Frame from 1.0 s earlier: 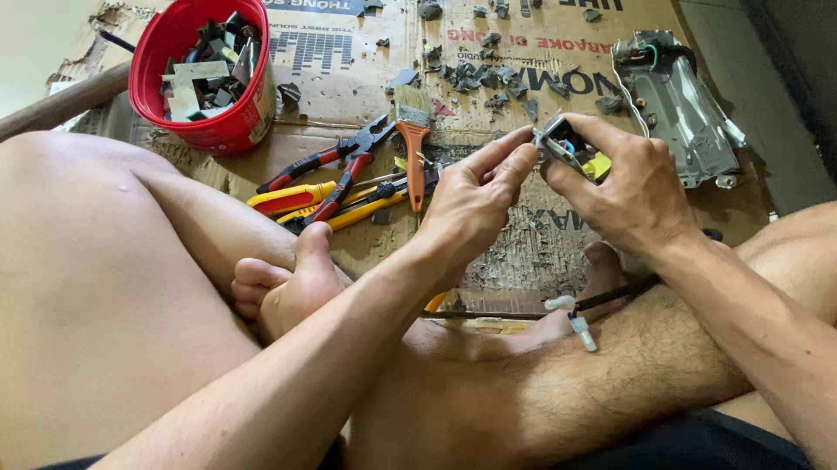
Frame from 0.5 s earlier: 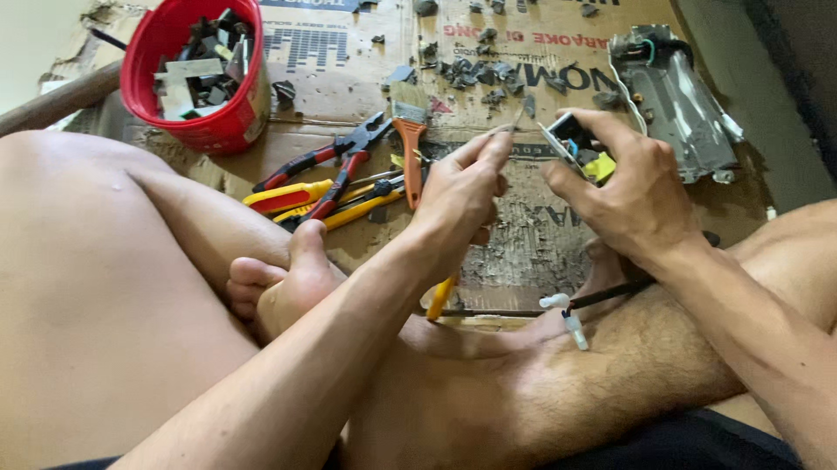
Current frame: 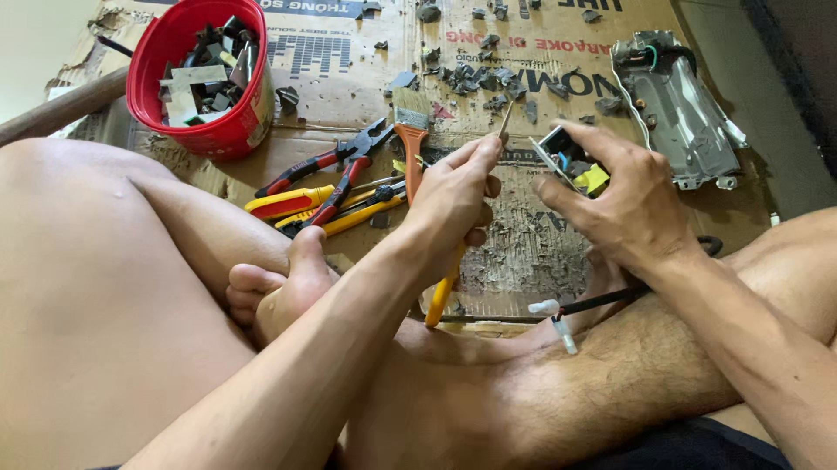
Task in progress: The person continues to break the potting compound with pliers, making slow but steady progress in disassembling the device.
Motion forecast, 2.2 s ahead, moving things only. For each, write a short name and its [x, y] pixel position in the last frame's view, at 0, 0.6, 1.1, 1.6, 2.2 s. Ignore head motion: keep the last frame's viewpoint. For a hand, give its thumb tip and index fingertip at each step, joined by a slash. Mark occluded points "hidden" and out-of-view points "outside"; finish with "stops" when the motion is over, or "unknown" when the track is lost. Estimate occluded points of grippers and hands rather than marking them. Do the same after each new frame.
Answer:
potted circuit board with yellow transformer and black cable: [577, 164] [534, 166] [514, 204] [502, 199] [511, 200]
yellow-handled blade tool: [458, 255] [385, 177] [370, 173] [371, 181] [369, 208]
left hand: [494, 137]/[511, 142] [435, 141]/[434, 171] [400, 156]/[402, 163] [410, 165]/[414, 188] [431, 203]/[414, 222]
right hand: [541, 185]/[559, 122] [487, 210]/[546, 122] [497, 214]/[494, 185] [500, 240]/[498, 232] [496, 208]/[517, 174]

